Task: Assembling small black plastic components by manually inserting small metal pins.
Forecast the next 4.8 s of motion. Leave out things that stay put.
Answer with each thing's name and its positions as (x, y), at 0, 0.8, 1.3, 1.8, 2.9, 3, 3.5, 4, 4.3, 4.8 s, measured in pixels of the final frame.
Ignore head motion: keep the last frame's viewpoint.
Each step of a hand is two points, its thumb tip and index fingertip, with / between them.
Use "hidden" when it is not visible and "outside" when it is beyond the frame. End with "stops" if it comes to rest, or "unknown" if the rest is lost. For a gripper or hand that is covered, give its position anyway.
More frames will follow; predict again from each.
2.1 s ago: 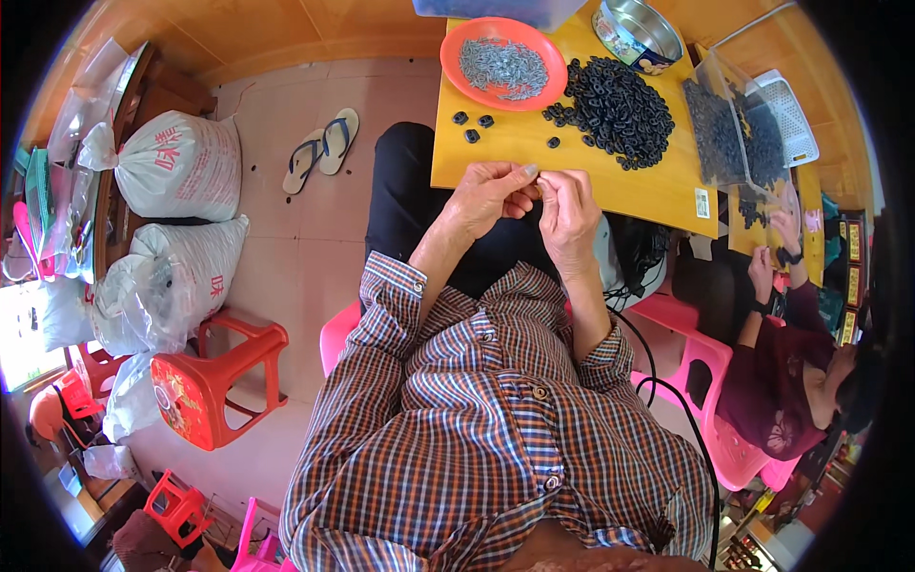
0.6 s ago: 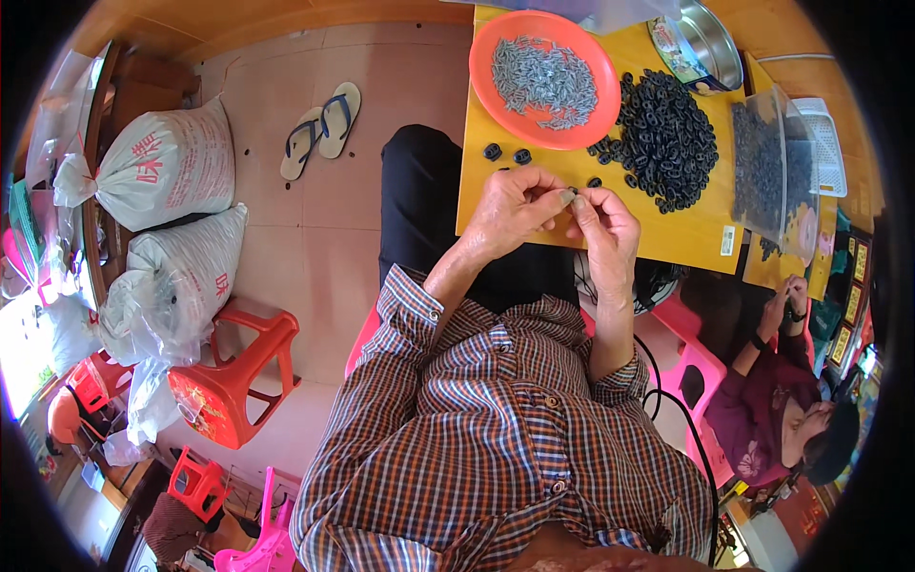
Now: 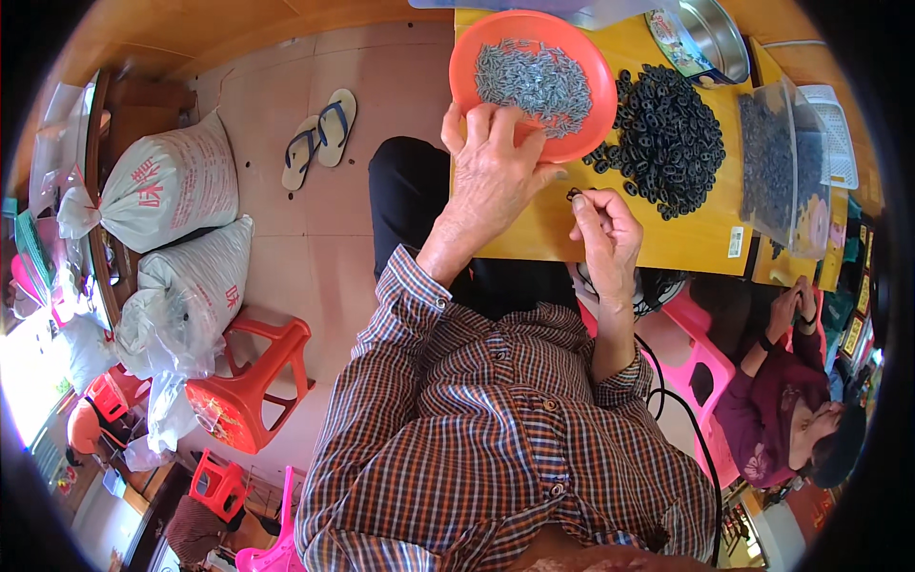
black plastic ring piece: (573, 193) (578, 196) (573, 198) (574, 199) (573, 203) (573, 203) (573, 203) (578, 204) (591, 213) (578, 202)
small metal pin: hidden hidden hidden hidden hidden hidden hidden (548, 132) (556, 154) (568, 191)
left hand: (556, 169)/(542, 140) (552, 176)/(540, 139) (554, 162)/(550, 143) (551, 166)/(548, 152) (529, 129)/(534, 118) (524, 124)/(529, 111) (535, 134)/(543, 126) (532, 134)/(533, 132) (551, 171)/(556, 174) (552, 183)/(560, 188)
right hand: (579, 201)/(576, 201) (582, 206)/(581, 205) (579, 207)/(577, 204) (578, 207)/(576, 205) (578, 212)/(578, 212) (578, 213)/(578, 214) (577, 212)/(576, 209) (583, 213)/(578, 213) (601, 219)/(593, 222) (585, 211)/(576, 211)

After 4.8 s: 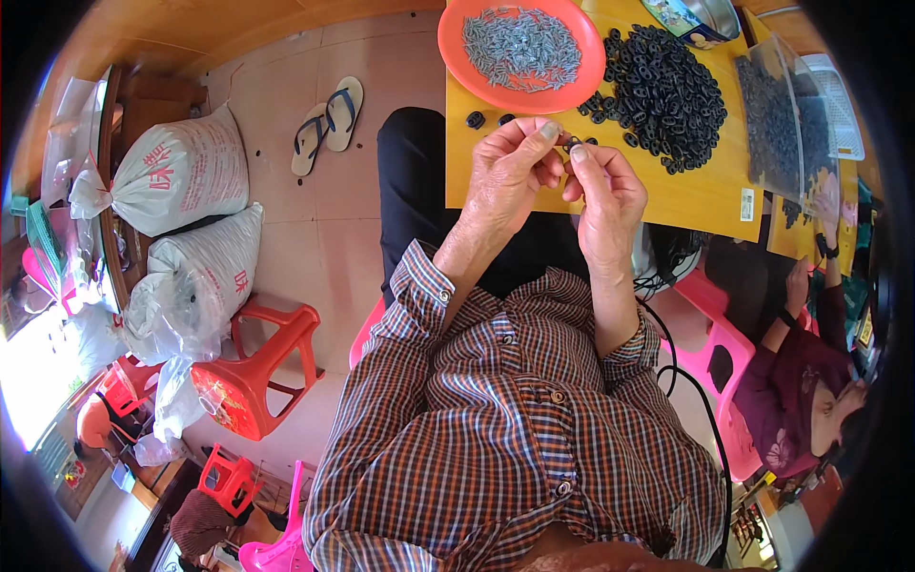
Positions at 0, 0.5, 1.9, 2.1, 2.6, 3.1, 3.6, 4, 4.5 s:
black plastic ring piece: (573, 144) (569, 146) (567, 145) (566, 144) (567, 148) (566, 151) (576, 159) (618, 169) (624, 171)
left hand: (545, 125)/(554, 132) (547, 133)/(559, 136) (551, 137)/(557, 140) (549, 136)/(555, 138) (550, 134)/(550, 144) (555, 145)/(556, 149) (564, 152)/(566, 160) (585, 158)/(586, 144) (582, 153)/(580, 147)
right hand: (580, 152)/(572, 155) (580, 155)/(570, 156) (577, 154)/(567, 155) (574, 155)/(564, 156) (572, 158)/(567, 156) (575, 157)/(571, 170) (585, 165)/(582, 177) (624, 177)/(617, 182) (627, 178)/(622, 181)

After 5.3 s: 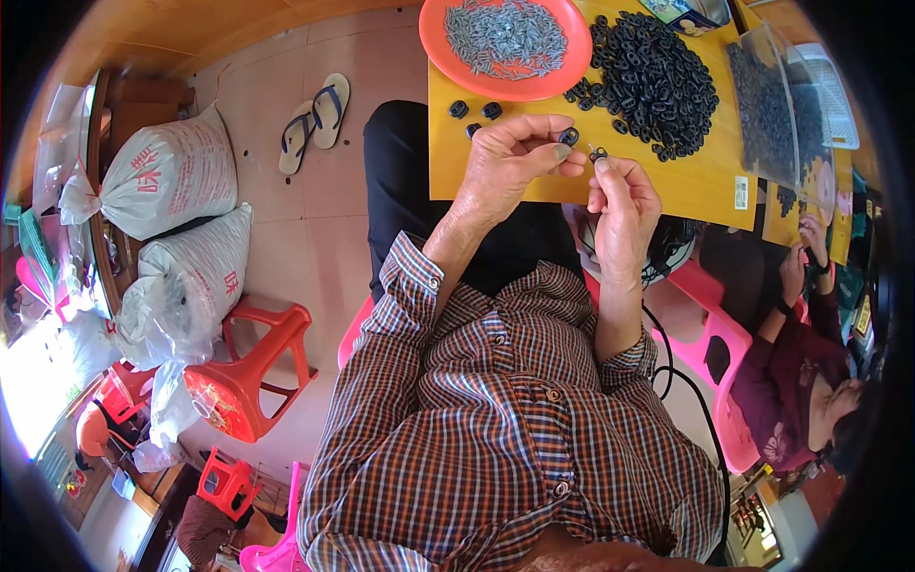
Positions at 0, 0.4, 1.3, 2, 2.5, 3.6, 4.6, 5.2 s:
black plastic ring piece: (598, 154) (587, 150) (570, 139) (567, 142) (563, 142) stops
black plastic oval piece: (569, 136) (556, 135) (536, 128) (535, 127) (540, 130) (544, 136) stops
small metal pin: (590, 146) (580, 142) (563, 132) (559, 135) hidden hidden hidden hidden
left hand: (561, 147)/(569, 126) (550, 146)/(559, 127) (544, 141)/(546, 115) (545, 145)/(546, 109) (542, 146)/(549, 116) (547, 151)/(553, 123) (545, 155)/(553, 131) (544, 153)/(551, 132)
right hand: (606, 164)/(599, 169) (593, 162)/(586, 167) (577, 150)/(571, 142) (573, 150)/(571, 157) (570, 151)/(565, 158) (565, 152)/(561, 159) stops

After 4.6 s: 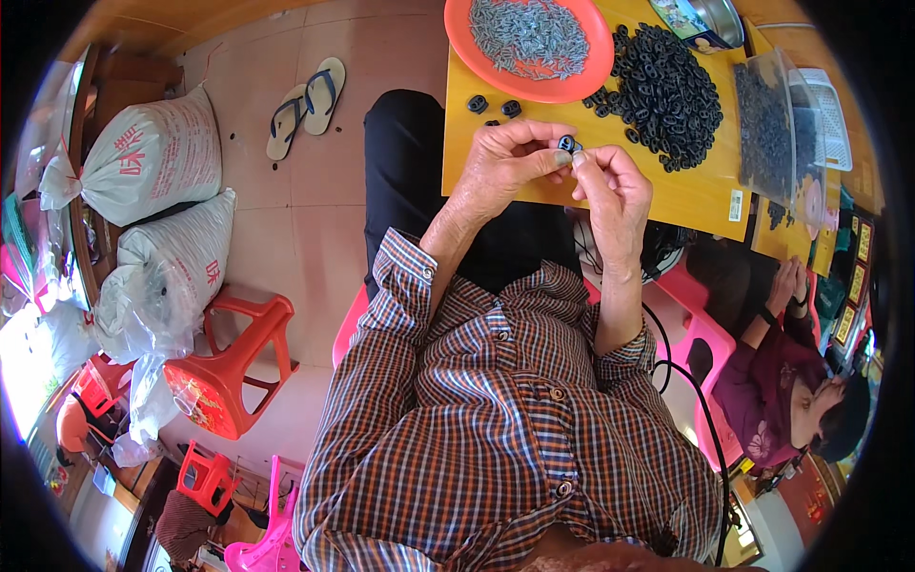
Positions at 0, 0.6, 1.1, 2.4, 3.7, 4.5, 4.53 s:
black plastic ring piece: (576, 147) (574, 147) (576, 148) (574, 148) (570, 150) (551, 144) (543, 140)
black plastic oval piece: (566, 143) (564, 143) (566, 142) (566, 145) (566, 147) (549, 142) (542, 138)
left hand: (562, 158)/(570, 134) (560, 156)/(568, 135) (560, 155)/(569, 135) (560, 157)/(569, 138) (560, 158)/(568, 142) (541, 153)/(544, 131) (536, 150)/(537, 128)

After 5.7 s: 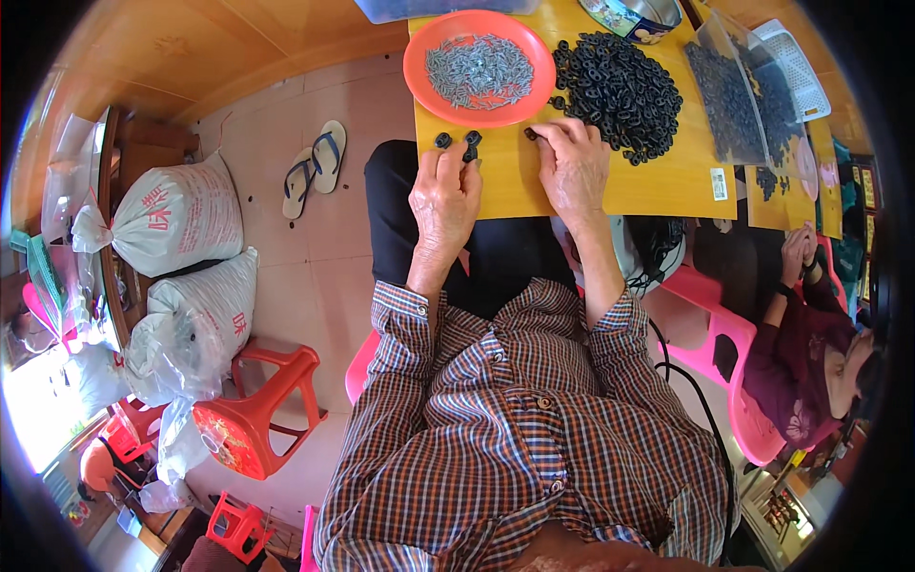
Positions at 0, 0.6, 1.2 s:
left hand: (468, 167)/(463, 148) (488, 171)/(487, 159) (492, 174)/(495, 161)
right hand: (548, 141)/(544, 127) (575, 165)/(576, 152) (528, 144)/(533, 139)

